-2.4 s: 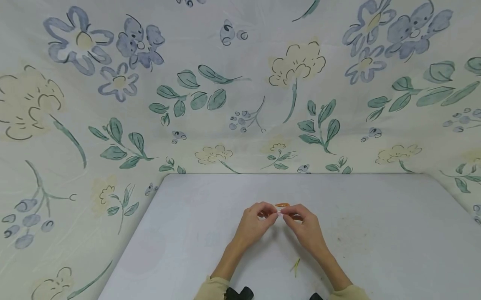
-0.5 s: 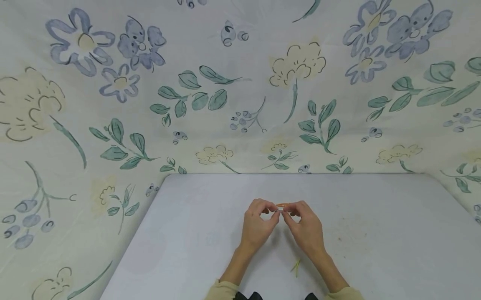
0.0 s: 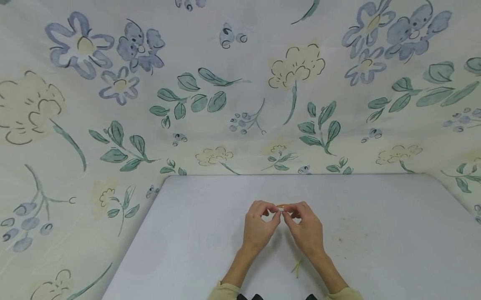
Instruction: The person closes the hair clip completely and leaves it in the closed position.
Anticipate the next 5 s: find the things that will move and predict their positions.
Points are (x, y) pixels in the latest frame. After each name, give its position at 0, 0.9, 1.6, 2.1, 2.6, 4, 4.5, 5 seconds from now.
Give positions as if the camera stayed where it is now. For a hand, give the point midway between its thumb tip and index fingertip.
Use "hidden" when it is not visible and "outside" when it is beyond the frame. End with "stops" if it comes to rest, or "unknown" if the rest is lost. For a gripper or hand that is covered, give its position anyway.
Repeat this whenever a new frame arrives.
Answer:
pink snap hair clip: (281, 211) (281, 211) (279, 211) (280, 210) (279, 210) (266, 206) (262, 211) (262, 216)
left hand: (266, 211) (267, 210) (264, 210) (263, 209) (264, 209) (250, 206) (247, 210) (245, 215)
right hand: (272, 210) (273, 209) (270, 209) (270, 209) (269, 209) (257, 207) (254, 211) (253, 215)

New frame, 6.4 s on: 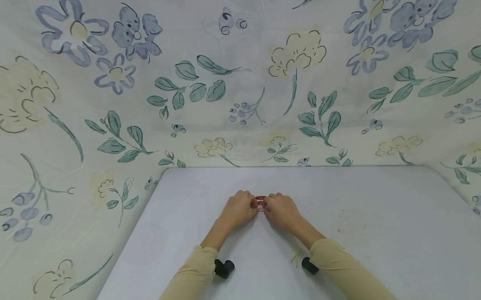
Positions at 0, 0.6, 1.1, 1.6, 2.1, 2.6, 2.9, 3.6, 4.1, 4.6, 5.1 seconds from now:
yellow snap hair clip: (295, 258) (295, 258) (295, 258) (295, 258) (295, 258) (295, 258) (295, 258) (296, 255) (294, 252) (293, 246) (292, 242)
left hand: (244, 207) (243, 207) (248, 207) (258, 217) (267, 230) (278, 248) (280, 254) (278, 255) (276, 252) (275, 245) (273, 242)
right hand: (253, 208) (254, 206) (268, 207) (281, 213) (286, 230) (288, 246) (287, 249) (288, 250) (289, 247) (288, 245) (283, 240)

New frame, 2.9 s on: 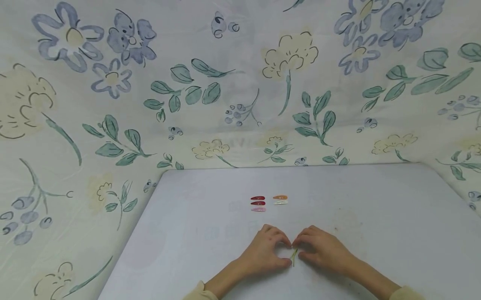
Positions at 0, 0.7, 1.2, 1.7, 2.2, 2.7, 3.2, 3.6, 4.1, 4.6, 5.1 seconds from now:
yellow snap hair clip: (294, 255) (293, 254) (291, 251) (290, 245) (290, 241) (287, 235) (286, 230) (285, 223) (283, 211) (280, 202) (280, 201)
left hand: (277, 253) (276, 254) (274, 251) (272, 244) (271, 241) (269, 234) (270, 231) (269, 223) (267, 210) (265, 203) (263, 201)
right hand: (284, 248) (285, 249) (286, 246) (285, 244) (280, 239) (278, 234) (279, 229) (278, 223) (275, 211) (272, 204) (271, 202)

